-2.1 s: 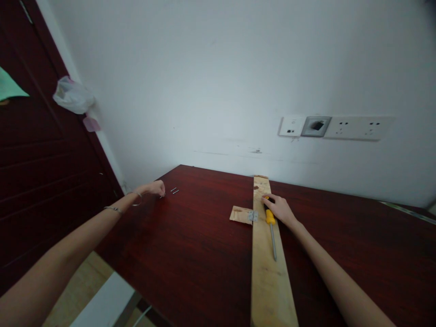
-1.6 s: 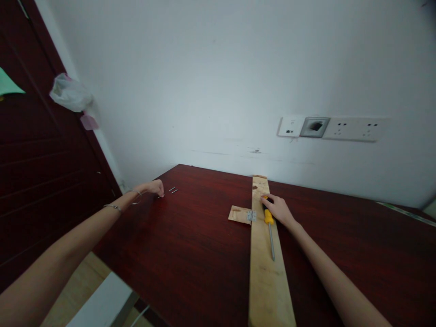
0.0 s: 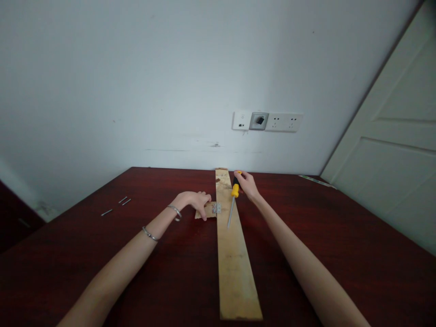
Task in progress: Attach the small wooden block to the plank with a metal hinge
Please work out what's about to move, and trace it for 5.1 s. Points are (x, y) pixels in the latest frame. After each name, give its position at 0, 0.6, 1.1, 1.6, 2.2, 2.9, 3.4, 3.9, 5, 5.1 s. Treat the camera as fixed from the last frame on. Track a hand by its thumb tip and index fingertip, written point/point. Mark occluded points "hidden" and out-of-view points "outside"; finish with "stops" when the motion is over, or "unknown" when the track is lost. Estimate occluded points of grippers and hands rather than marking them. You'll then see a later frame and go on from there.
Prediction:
yellow and black screwdriver: (236, 191) (228, 180) (225, 183) (225, 183) (223, 185) (214, 182) (213, 187) stops
right hand: (235, 172)/(232, 174) (231, 161)/(235, 153) (227, 165)/(230, 155) (226, 166)/(230, 156) (222, 167)/(227, 157) (207, 169)/(205, 164) (203, 176)/(204, 173) (210, 177)/(206, 174) (207, 179)/(203, 173) (206, 179)/(203, 171)

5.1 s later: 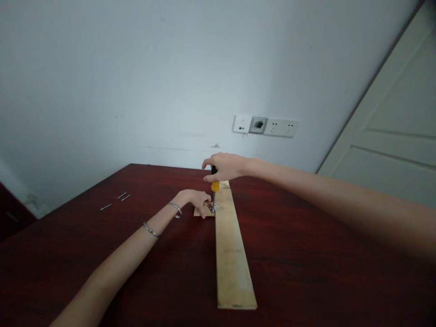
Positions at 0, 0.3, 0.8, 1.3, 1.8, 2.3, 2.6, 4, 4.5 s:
yellow and black screwdriver: (215, 186) (215, 187) (215, 184) (216, 181) (217, 182) (216, 184) (216, 183) (171, 194) (128, 215)
silver screw: hidden hidden hidden hidden (211, 205) (212, 211) (212, 211) hidden (95, 203)
left hand: (203, 219)/(208, 206) (202, 219)/(208, 206) (202, 219)/(209, 206) (203, 222)/(210, 204) (209, 212)/(210, 207) (210, 216)/(212, 214) (211, 216)/(211, 214) (118, 187)/(110, 190) (95, 204)/(95, 206)
right hand: (207, 178)/(204, 171) (208, 177)/(206, 172) (210, 174)/(204, 165) (212, 170)/(208, 160) (213, 169)/(208, 160) (212, 171)/(208, 162) (212, 171)/(208, 162) (169, 176)/(172, 185) (127, 198)/(134, 200)

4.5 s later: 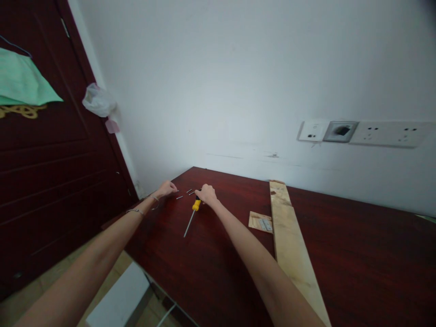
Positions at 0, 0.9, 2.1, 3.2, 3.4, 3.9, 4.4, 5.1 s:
yellow and black screwdriver: (196, 205) (195, 204) (209, 202) (205, 200) stops
small wooden block with metal hinge: (260, 223) (260, 223) (260, 223) (260, 223) (259, 222) (258, 222) (247, 209) (205, 196)
left hand: (176, 192)/(176, 193) (178, 194)/(177, 195) (212, 196)/(208, 199) (209, 197)/(206, 197) (210, 199)/(206, 197) (210, 199)/(206, 199) (214, 182)/(212, 180) (206, 192)/(208, 193)
right hand: (196, 191)/(200, 195) (198, 190)/(200, 195) (213, 184)/(213, 191) (261, 228)/(254, 204) (267, 237)/(258, 211) (264, 233)/(256, 214) (252, 219)/(248, 205) (208, 204)/(204, 191)

